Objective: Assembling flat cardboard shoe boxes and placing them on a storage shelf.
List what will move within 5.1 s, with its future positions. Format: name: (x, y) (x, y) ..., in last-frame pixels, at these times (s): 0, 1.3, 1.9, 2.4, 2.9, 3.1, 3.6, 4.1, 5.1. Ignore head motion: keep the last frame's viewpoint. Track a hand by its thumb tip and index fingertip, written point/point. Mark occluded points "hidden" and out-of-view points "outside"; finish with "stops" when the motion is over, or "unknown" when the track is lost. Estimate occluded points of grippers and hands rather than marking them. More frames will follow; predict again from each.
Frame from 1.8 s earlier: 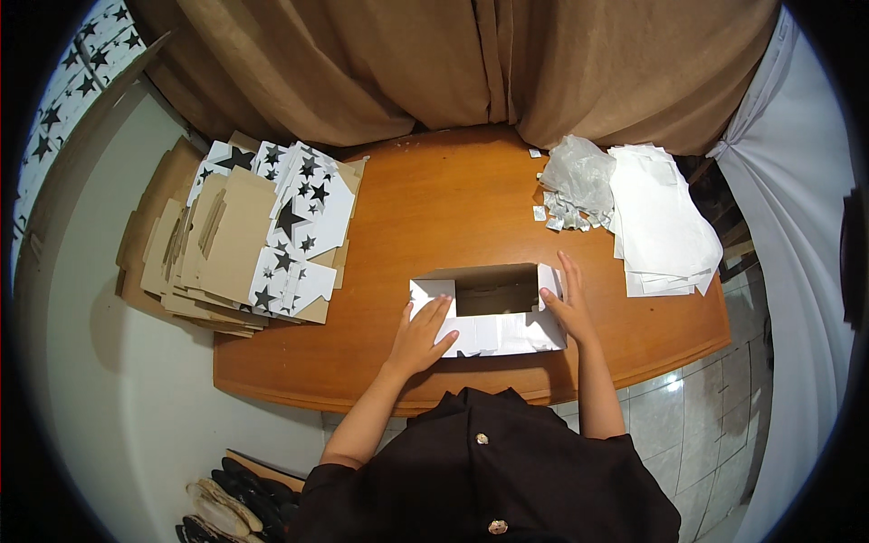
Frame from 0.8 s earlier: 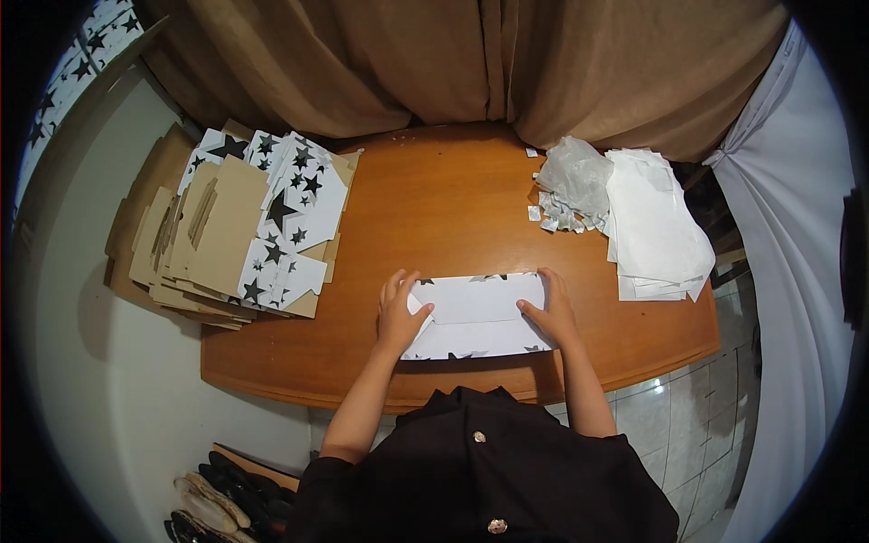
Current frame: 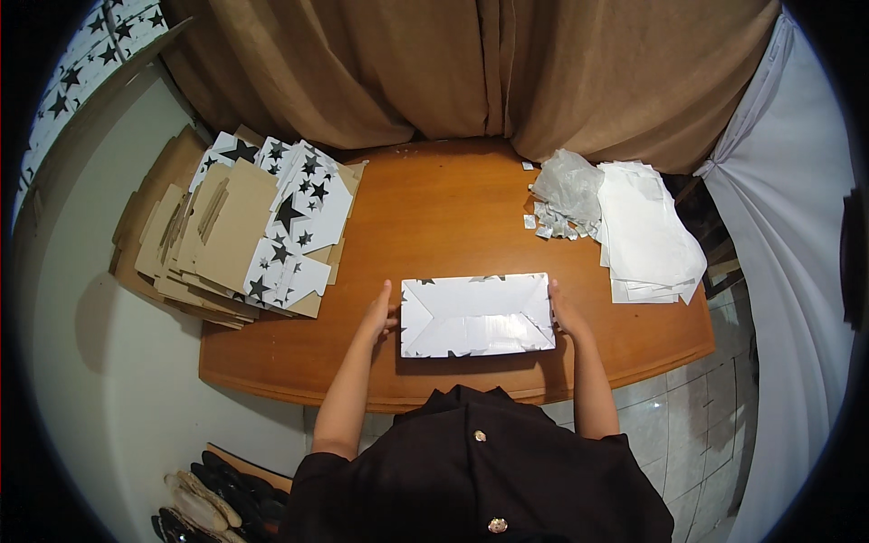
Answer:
star-patterned cardboard shoe box: (477, 316) (466, 295) (464, 292) (463, 289) (469, 277) (478, 272) (480, 263) (480, 263) (491, 253)
white tissue paper sheet: (649, 228) (649, 228) (649, 228) (649, 228) (649, 228) (649, 227) (638, 241) (557, 282) (497, 282)
left hand: (387, 281)/(388, 289) (405, 345)/(411, 320) (490, 360)/(509, 352) (464, 363)/(486, 340) (480, 339)/(500, 316) (493, 331)/(511, 314) (537, 293)/(534, 289) (523, 314)/(519, 308) (498, 316)/(514, 298)
right hand: (546, 287)/(550, 290) (534, 344)/(530, 325) (533, 344)/(529, 325) (536, 347)/(533, 328) (600, 294)/(606, 281) (629, 289)/(629, 277) (605, 293)/(606, 284) (544, 371)/(547, 346) (533, 355)/(530, 344)

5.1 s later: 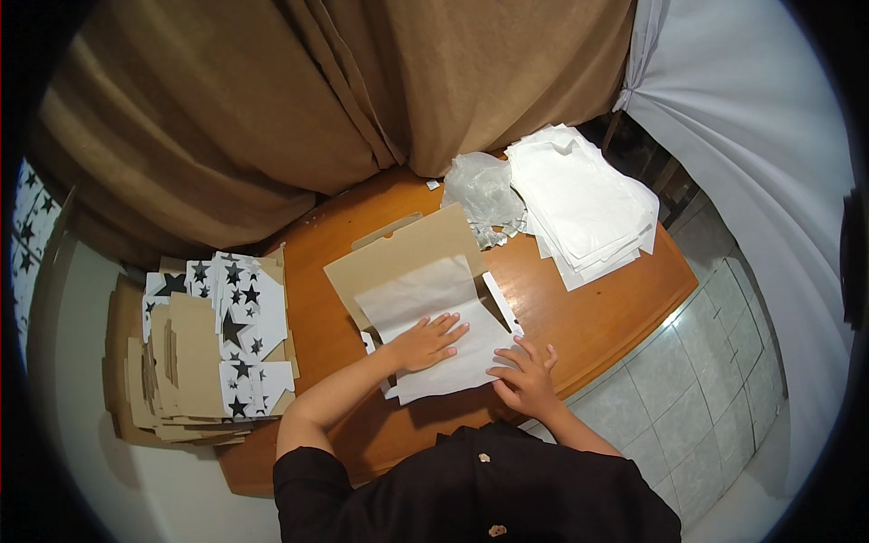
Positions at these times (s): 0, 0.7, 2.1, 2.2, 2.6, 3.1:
star-patterned cardboard shoe box: (424, 296) (424, 306) (424, 306) (424, 306) (426, 306) (420, 318)
white tissue paper sheet: (434, 330) (450, 338) stops
small silica gel packet: hidden hidden hidden hidden (509, 235) (446, 301)
left hand: (456, 353)/(466, 327) (458, 370)/(474, 344) (426, 340)/(425, 325) (425, 341)/(427, 332) (442, 360)/(445, 347) (420, 358)/(421, 344)
right hand: (499, 383)/(492, 375) (505, 242)/(505, 234) (499, 252)/(501, 249) (501, 250)/(502, 248) (506, 241)/(510, 231) (452, 304)/(456, 300)

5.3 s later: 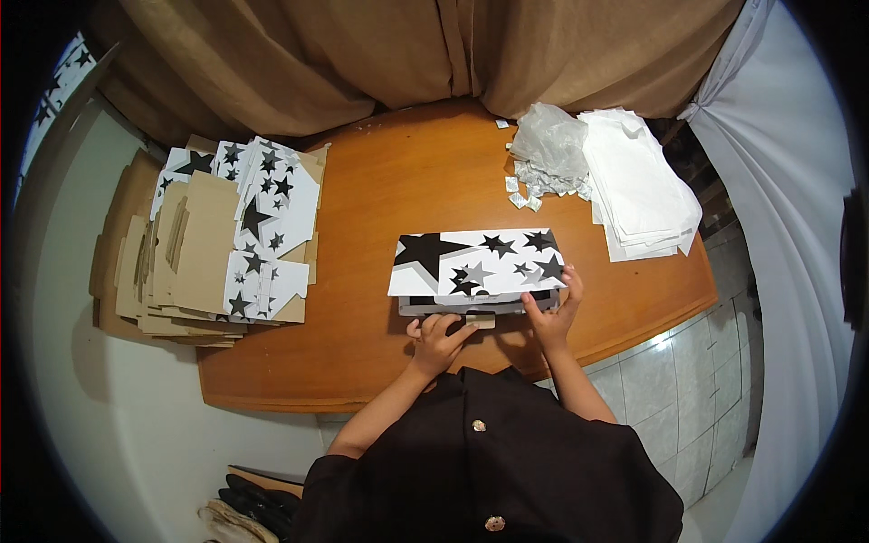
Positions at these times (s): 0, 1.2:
left hand: (464, 336)/(474, 328) (450, 309)/(452, 294)
right hand: (527, 295)/(565, 276) (517, 304)/(525, 290)

